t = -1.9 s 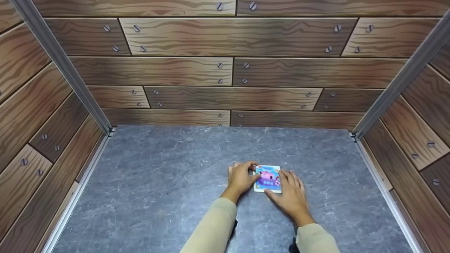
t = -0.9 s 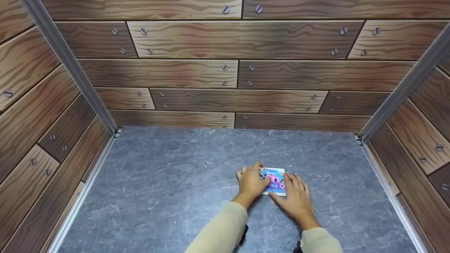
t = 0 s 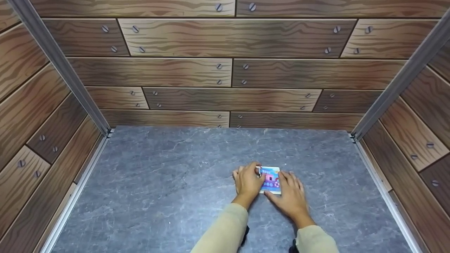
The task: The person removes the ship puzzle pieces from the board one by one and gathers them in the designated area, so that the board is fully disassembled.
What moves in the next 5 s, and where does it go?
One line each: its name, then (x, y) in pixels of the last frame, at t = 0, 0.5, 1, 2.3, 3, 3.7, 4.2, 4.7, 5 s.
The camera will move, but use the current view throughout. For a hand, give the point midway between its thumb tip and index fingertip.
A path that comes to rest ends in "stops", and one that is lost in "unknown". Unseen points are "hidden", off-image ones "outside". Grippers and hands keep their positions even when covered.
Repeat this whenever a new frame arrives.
blue puzzle piece with red and white corner: (259, 171) (259, 171) (259, 171) (258, 171) (256, 170) (231, 169) (196, 167) (189, 167) (189, 168)
left hand: (268, 171) (269, 172) (265, 174) (266, 172) (260, 172) (238, 171) (204, 169) (195, 169) (196, 170)

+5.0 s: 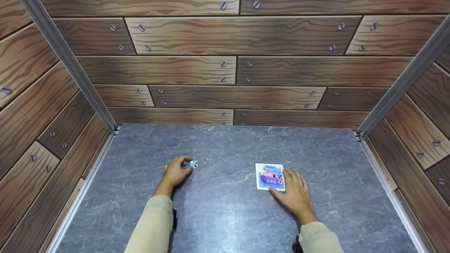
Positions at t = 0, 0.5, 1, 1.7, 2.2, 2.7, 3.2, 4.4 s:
left hand: (200, 166) (198, 167) (199, 170) (201, 170) (200, 170) (199, 169) (219, 162) (273, 172)

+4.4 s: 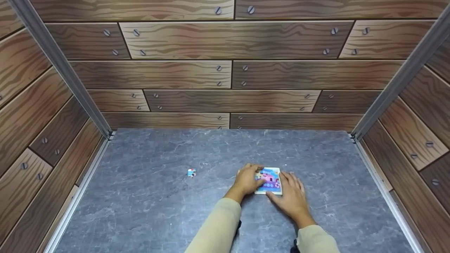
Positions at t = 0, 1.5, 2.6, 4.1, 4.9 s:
blue and pink puzzle piece: (267, 173) (265, 172) (263, 173) (236, 178) (211, 171)
left hand: (270, 176) (269, 172) (267, 175) (241, 179) (217, 174)

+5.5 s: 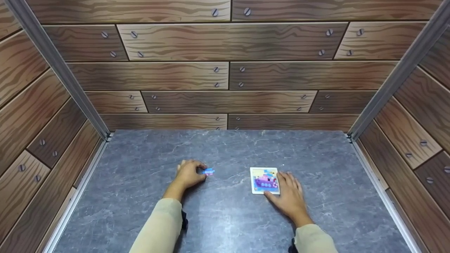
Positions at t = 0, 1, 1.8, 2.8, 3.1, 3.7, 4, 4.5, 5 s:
light blue sky corner puzzle piece: (269, 174) (269, 174) (269, 174) (269, 176) (269, 176) (266, 174) (266, 174) (249, 171) (227, 171)
left hand: (213, 175) (240, 171) (271, 178) (272, 178) (272, 176) (269, 175) (268, 175) (252, 173) (232, 171)

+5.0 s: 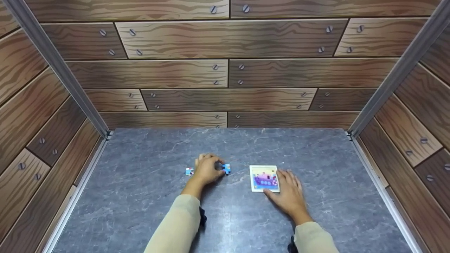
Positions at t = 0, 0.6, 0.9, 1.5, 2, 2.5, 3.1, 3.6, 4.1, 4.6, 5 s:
purple ship bow puzzle piece: (257, 179) (257, 179) (257, 179) (257, 179) (257, 179) (257, 179) (257, 179) (255, 177) (255, 177) (250, 178) (223, 187)
left hand: (232, 169) (230, 170) (231, 170) (246, 172) (262, 181) (262, 181) (265, 182) (260, 179) (260, 179) (254, 180) (228, 187)

